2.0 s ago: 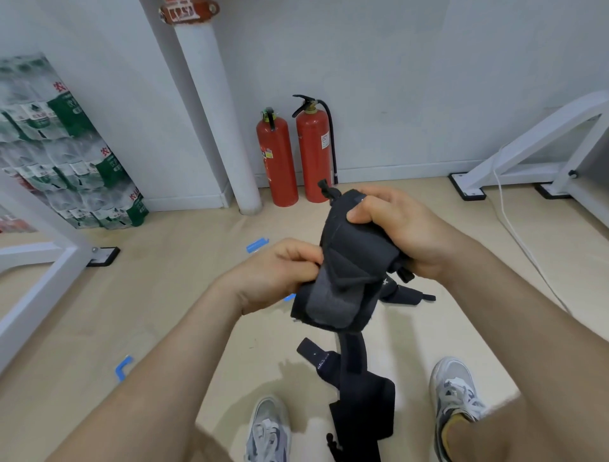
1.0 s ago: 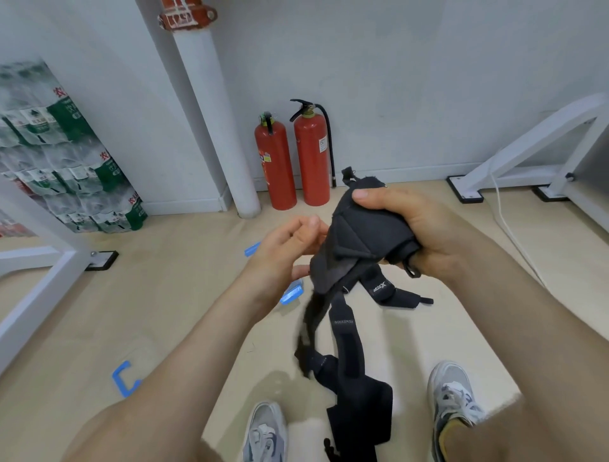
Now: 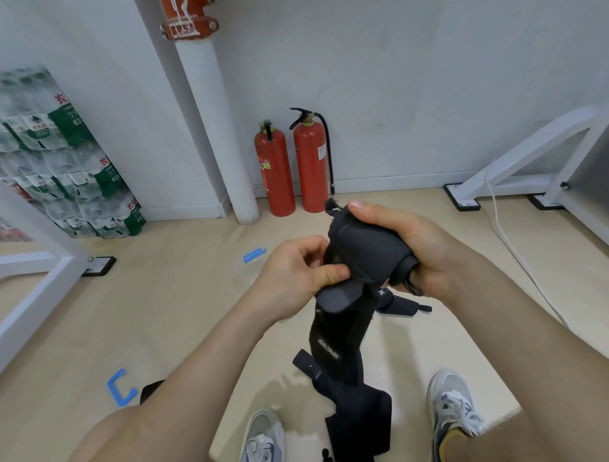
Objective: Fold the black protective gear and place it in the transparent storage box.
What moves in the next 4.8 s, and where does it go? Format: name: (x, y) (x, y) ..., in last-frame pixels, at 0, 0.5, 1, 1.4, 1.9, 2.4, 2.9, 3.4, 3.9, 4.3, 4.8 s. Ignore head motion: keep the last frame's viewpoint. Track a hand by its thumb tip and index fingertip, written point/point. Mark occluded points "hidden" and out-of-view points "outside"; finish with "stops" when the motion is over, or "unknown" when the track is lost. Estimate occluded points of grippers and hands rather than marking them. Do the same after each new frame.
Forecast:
black wrist wrap with grey tab: (362, 262) (347, 267) (326, 256) (326, 258) (322, 262) (331, 259) (345, 260) (367, 264) (334, 224) (347, 231) (334, 220)
left hand: (351, 268)/(340, 262) (352, 259)/(357, 254) (340, 246)/(337, 237) (336, 236)/(336, 229) (332, 250)/(336, 229) (341, 252)/(327, 221) (332, 212)/(341, 224) (344, 290)/(356, 212) (327, 230)/(319, 201) (331, 225)/(324, 217) (317, 202)/(331, 211)
right hand: (349, 211)/(339, 235) (325, 207)/(311, 230) (341, 198)/(333, 220) (346, 207)/(367, 243) (327, 207)/(317, 203) (342, 198)/(350, 236) (323, 243)/(326, 202) (348, 233)/(334, 240) (334, 222)/(325, 201) (324, 237)/(349, 180) (336, 229)/(358, 173)

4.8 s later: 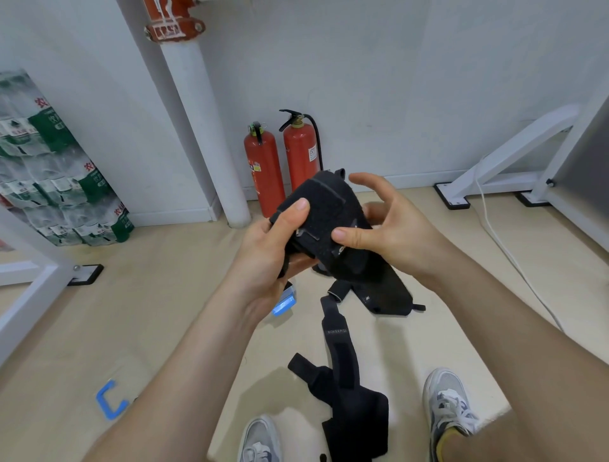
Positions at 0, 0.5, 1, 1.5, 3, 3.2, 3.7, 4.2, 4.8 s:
black wrist wrap with grey tab: (325, 224) (356, 241) (347, 244) (324, 252) (327, 200) (319, 204) (329, 228) (319, 234) (329, 238)
left hand: (308, 205)/(323, 215) (352, 263)/(353, 214) (310, 213)/(347, 228) (316, 238)/(326, 233) (314, 231)/(320, 218) (306, 233)/(314, 219) (313, 229)/(312, 218) (297, 226)/(292, 229) (318, 227)/(330, 233)
right hand: (328, 233)/(349, 175) (339, 214)/(336, 218) (339, 225)/(338, 213) (327, 232)/(325, 223) (343, 203)/(348, 176) (343, 201)/(340, 181) (313, 231)/(324, 214) (310, 244)/(310, 213) (308, 211)/(303, 220)

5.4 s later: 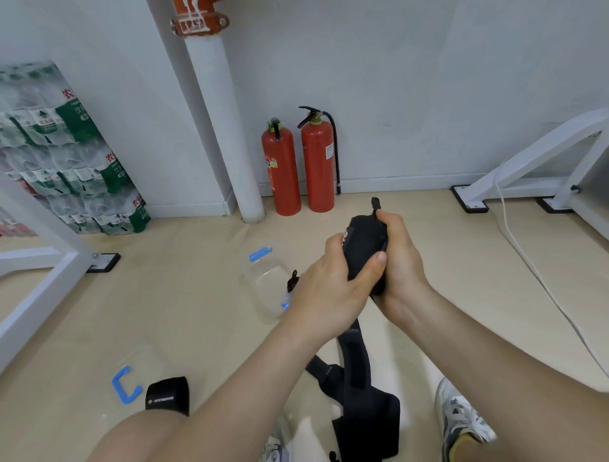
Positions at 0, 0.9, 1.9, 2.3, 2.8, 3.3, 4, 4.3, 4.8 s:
black wrist wrap with grey tab: (364, 248) (309, 325) (293, 327) stops
black BOKEERSI wrist wrap: (358, 392) (358, 392) (353, 404) (384, 409) (372, 338) (346, 296) (291, 232) (243, 263) (273, 429)
black XTEP wrist wrap: (383, 417) (383, 417) (336, 386) (338, 356) (343, 282) (373, 215) (349, 250) (362, 262) (269, 369)
left hand: (380, 250)/(358, 243) (321, 317)/(318, 320) (334, 379)/(336, 381) (316, 348)/(325, 336) (329, 287)/(330, 262) (295, 218)/(296, 197) (290, 237)/(258, 164) (219, 250)/(202, 193) (204, 406)/(190, 380)
right hand: (373, 216)/(352, 233) (303, 309)/(300, 319) (341, 363)/(351, 359) (380, 353)/(371, 337) (366, 289)/(352, 293) (358, 246)/(349, 238) (365, 249)/(342, 236) (364, 242)/(353, 235) (256, 331)/(254, 319)

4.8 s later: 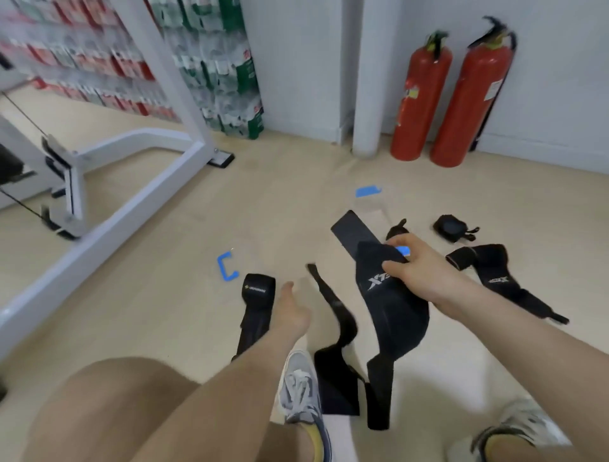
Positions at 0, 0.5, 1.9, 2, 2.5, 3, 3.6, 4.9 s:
black BOKEERSI wrist wrap: (337, 357) (337, 357) outside (533, 281) (539, 244) (512, 193) (553, 225) (459, 225)
black XTEP wrist wrap: (392, 305) (380, 343) (488, 352) stops
black wrist wrap with yellow logo: (255, 314) (256, 318) (392, 210) (425, 219) (446, 230) (437, 135) (419, 176) (410, 106)
left hand: (304, 310)/(293, 283) (266, 293)/(238, 294) (363, 205)/(447, 157) (404, 203)/(491, 177) (426, 108)/(420, 145) (455, 125)/(466, 106) (425, 141)/(423, 119) (412, 104)/(434, 87)
right hand: (383, 263)/(381, 251) (385, 318)/(386, 302) (598, 149)/(531, 125) (538, 213)/(471, 183) (555, 152)/(502, 132) (518, 144)/(512, 124) (525, 145)/(538, 125) (461, 138)/(457, 137)

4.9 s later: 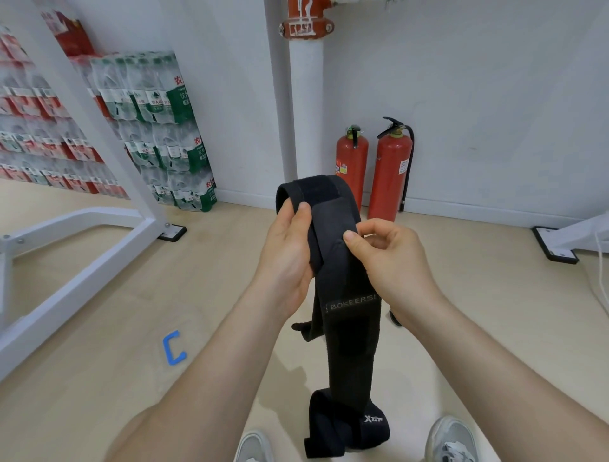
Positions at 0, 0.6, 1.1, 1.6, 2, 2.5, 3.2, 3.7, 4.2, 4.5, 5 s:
black BOKEERSI wrist wrap: (348, 300) (352, 301) (341, 305) (356, 287) (341, 278) (338, 299) (366, 294) (354, 292) (338, 306) (330, 293) (326, 283)
black wrist wrap with yellow logo: (306, 205) (311, 201) (307, 200) (365, 188) (285, 195) (314, 303) (223, 228) (250, 267) (273, 301) (289, 324) (291, 312)
left hand: (306, 204)/(322, 191) (329, 229)/(328, 193) (321, 209)/(317, 198) (355, 221)/(353, 222) (310, 200)/(306, 208) (328, 231)/(316, 221) (318, 230)/(319, 213) (349, 246)/(333, 252) (341, 240)/(333, 233) (313, 223)/(308, 223) (325, 236)/(324, 222)
right hand: (346, 228)/(346, 225) (343, 227)/(349, 231) (336, 229)/(327, 241) (373, 207)/(363, 205) (338, 242)/(334, 226) (328, 266)/(323, 256) (349, 284)/(346, 282) (361, 270)/(344, 247) (342, 277)/(330, 250) (384, 265)/(338, 252) (349, 237)/(348, 242)

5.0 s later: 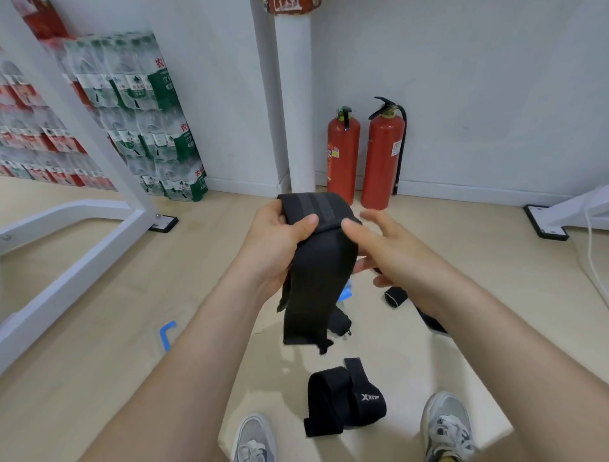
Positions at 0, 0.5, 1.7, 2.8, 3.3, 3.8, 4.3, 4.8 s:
black BOKEERSI wrist wrap: (319, 267) (336, 275) (320, 243) (325, 208) (322, 214) (320, 206) (319, 216) (318, 220)
black wrist wrap with yellow logo: (284, 297) (378, 289) (412, 300) (419, 320) (357, 299) (370, 294) (368, 303) (355, 301)
left hand: (316, 219)/(315, 204) (352, 272)/(328, 228) (309, 219)/(321, 222) (316, 229)/(312, 221) (321, 258)/(320, 234) (319, 225)/(310, 222) (327, 257)/(325, 225) (328, 233)/(316, 226)
right hand: (340, 219)/(340, 224) (367, 203)/(357, 202) (331, 225)/(337, 193) (324, 235)/(366, 165) (331, 237)/(340, 193) (331, 229)/(347, 176) (333, 234)/(347, 185) (326, 235)/(339, 186)

